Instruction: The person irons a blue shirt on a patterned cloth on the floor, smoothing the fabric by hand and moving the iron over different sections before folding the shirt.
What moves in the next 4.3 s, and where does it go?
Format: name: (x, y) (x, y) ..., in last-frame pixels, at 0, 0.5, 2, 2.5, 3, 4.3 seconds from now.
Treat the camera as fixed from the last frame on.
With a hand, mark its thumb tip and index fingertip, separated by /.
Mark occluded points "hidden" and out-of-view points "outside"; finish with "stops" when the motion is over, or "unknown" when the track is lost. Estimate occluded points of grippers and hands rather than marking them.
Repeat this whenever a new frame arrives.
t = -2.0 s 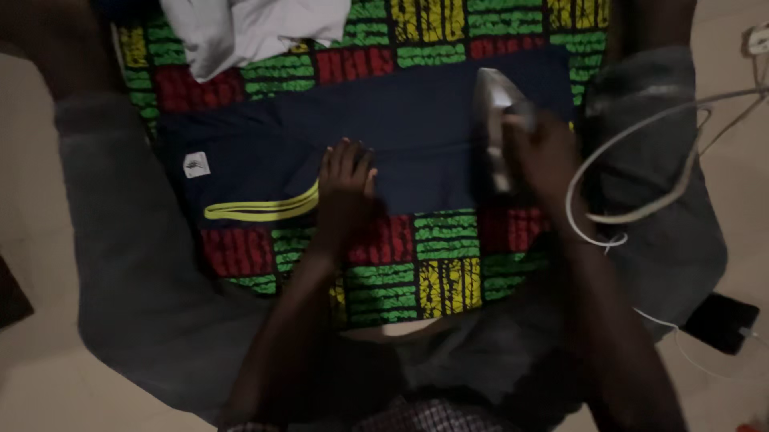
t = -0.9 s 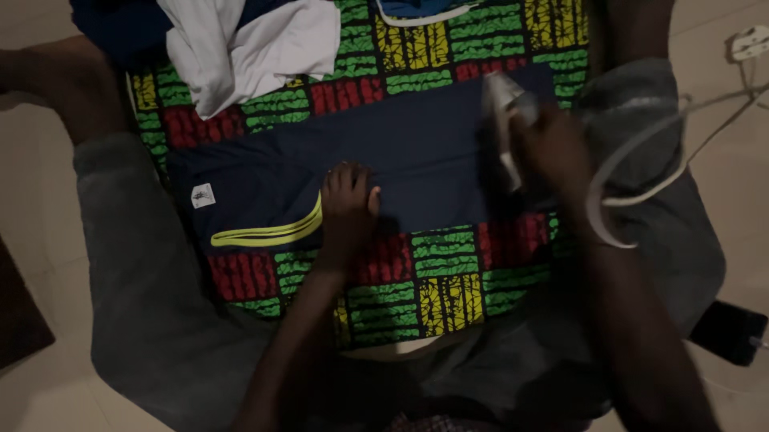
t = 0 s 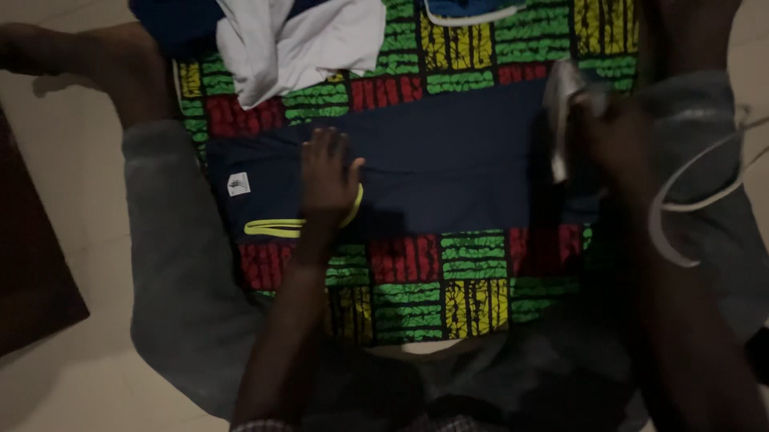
silver electric iron: (572, 120) (372, 149) (334, 144) (502, 195) (576, 196) (585, 169)
left hand: (361, 161)/(343, 135) (280, 138)/(259, 121) (280, 131)/(256, 112) (376, 171)/(362, 146) (392, 198)/(388, 183) (474, 275)/(479, 277)
right hand: (577, 103)/(583, 116) (350, 146)/(372, 133) (316, 140)/(339, 120) (495, 192)/(511, 186) (582, 177)/(595, 189) (596, 149)/(605, 160)

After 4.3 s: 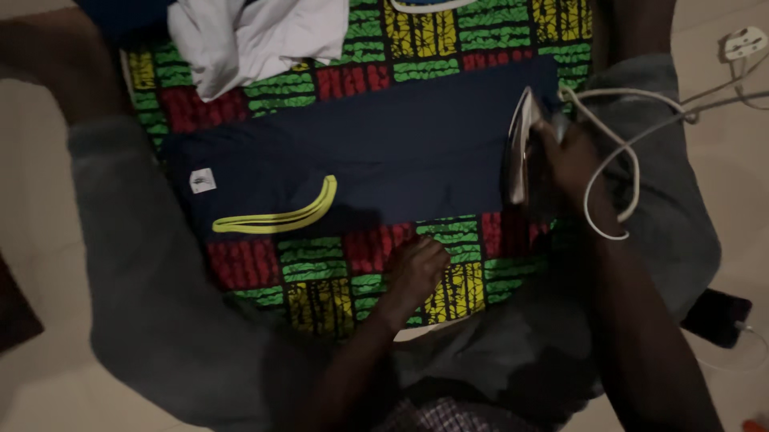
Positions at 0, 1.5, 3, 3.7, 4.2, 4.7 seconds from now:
silver electric iron: (532, 149) (486, 174) (364, 156) (466, 133) (556, 132) (553, 114)
left hand: (437, 260)/(442, 261) (333, 168)/(337, 161) (311, 157)/(275, 137) (414, 169)/(387, 130) (417, 179)/(390, 140) (454, 190)/(436, 151)
right hand: (540, 128)/(550, 139) (480, 173)/(500, 170) (345, 141)/(372, 133) (461, 110)/(491, 109) (563, 107)/(608, 94) (561, 86)/(595, 81)

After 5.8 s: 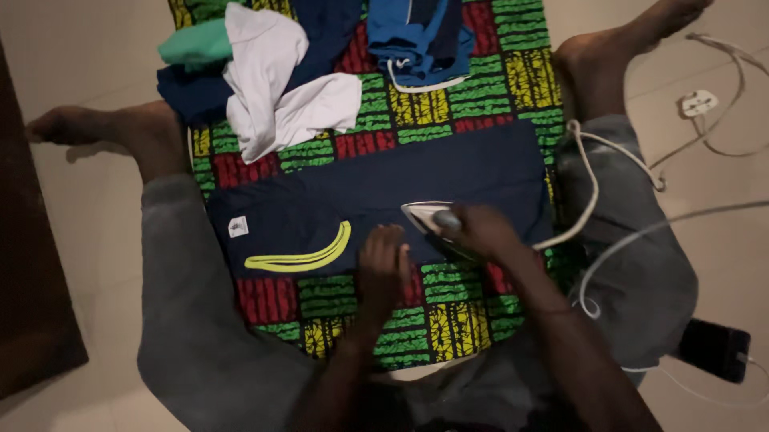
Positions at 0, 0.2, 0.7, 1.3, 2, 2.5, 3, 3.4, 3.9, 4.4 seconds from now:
silver electric iron: (447, 226) (429, 222) (467, 236) (420, 250) (365, 241) (440, 235) (441, 224) (497, 221) (534, 210) (457, 226)
left hand: (402, 249)/(400, 235) (386, 240)/(376, 218) (339, 228)/(348, 217) (283, 247)/(282, 241) (239, 200)/(235, 202) (262, 242)/(261, 240) (360, 214)/(355, 212) (365, 210)/(355, 216) (364, 215)/(356, 217) (390, 244)/(382, 236)
right hand: (437, 232)/(444, 217) (418, 235)/(429, 220) (462, 251)/(474, 239) (410, 274)/(415, 258) (344, 269)/(356, 254) (440, 252)/(447, 233) (433, 236)/(446, 222) (485, 221)/(495, 213) (529, 198)/(549, 206) (448, 229)/(459, 221)

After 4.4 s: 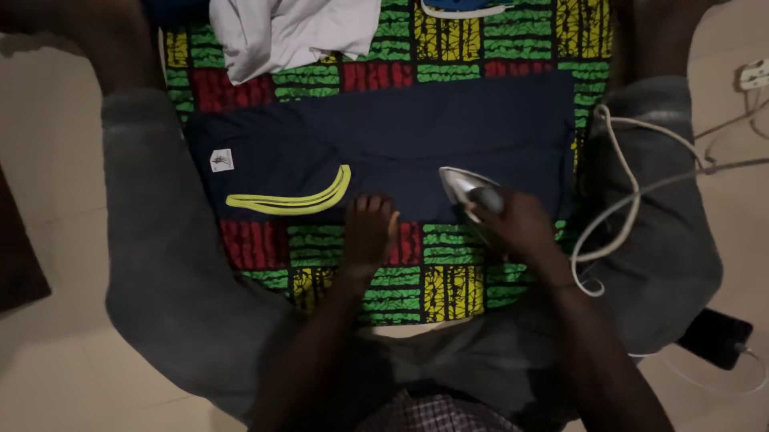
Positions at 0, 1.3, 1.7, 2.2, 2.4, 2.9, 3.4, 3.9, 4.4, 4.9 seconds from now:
silver electric iron: (478, 202) (563, 172) (547, 197) (543, 153) (562, 141) (458, 189) (417, 205) (453, 206) (423, 202) (378, 198)
left hand: (398, 212)/(390, 202) (395, 219)/(377, 184) (364, 177)/(361, 160) (358, 169)/(352, 155) (356, 168)/(351, 156) (353, 200)/(353, 206) (309, 206)/(310, 220) (321, 218)/(328, 218) (265, 210)/(242, 199) (255, 209)/(228, 198)
right hand: (469, 206)/(480, 196) (565, 153)/(581, 159) (551, 185)/(557, 198) (546, 136)/(568, 136) (567, 125)/(588, 137) (449, 203)/(459, 187) (392, 223)/(405, 197) (445, 222)/(454, 205) (420, 219)/(423, 198) (377, 221)/(378, 197)

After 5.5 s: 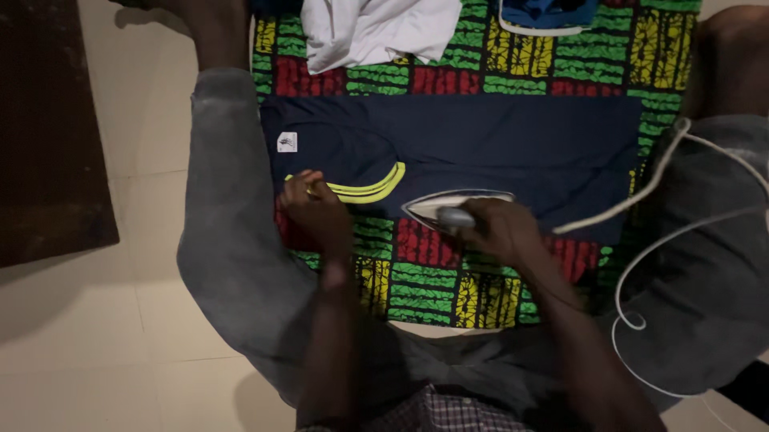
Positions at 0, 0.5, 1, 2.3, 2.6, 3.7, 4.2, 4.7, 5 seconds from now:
silver electric iron: (459, 214) (451, 213) (447, 205) (606, 182) (627, 181) (615, 163) (472, 100) (549, 103) (570, 102)
left hand: (314, 180)/(317, 175) (306, 177)/(304, 162) (317, 183)/(312, 179) (431, 169)/(427, 155) (420, 166)/(415, 155) (435, 157)/(427, 133) (339, 98)/(325, 71) (326, 80)/(307, 53) (385, 101)/(382, 95)
right hand: (458, 233)/(459, 213) (450, 235)/(451, 208) (436, 226)/(440, 203) (620, 190)/(627, 197) (637, 177)/(651, 188) (623, 153)/(644, 162) (455, 115)/(474, 93) (543, 118)/(567, 107) (551, 113)/(570, 107)

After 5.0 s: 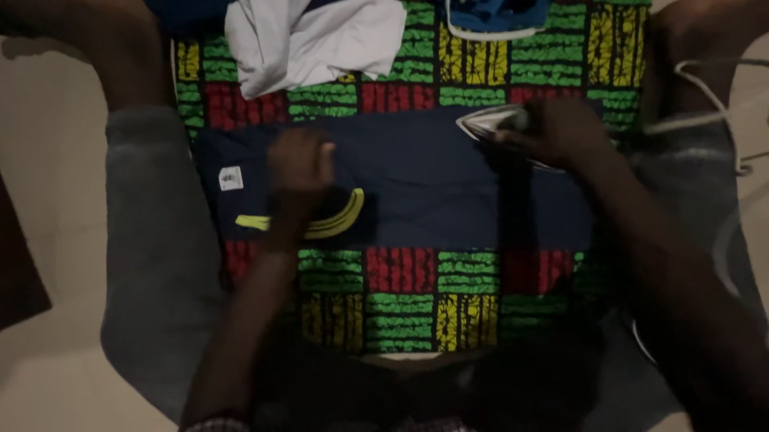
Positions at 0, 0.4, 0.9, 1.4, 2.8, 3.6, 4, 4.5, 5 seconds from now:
silver electric iron: (517, 130) (450, 154) (482, 150) (445, 156) (486, 155) (503, 155) (472, 151) (537, 157) (481, 157)
left hand: (323, 148)/(319, 142) (374, 210)/(385, 200) outside outside (425, 230)/(415, 202) (423, 217)/(405, 193) (416, 212)/(404, 198) (412, 211)/(409, 204) (417, 213)/(415, 206)
right hand: (500, 144)/(517, 133) (420, 162)/(442, 144) (477, 164)/(497, 141) (437, 171)/(444, 141) (474, 159)/(496, 135) (488, 166)/(510, 143) (453, 153)/(475, 142) (518, 164)/(539, 146) (458, 162)/(483, 144)

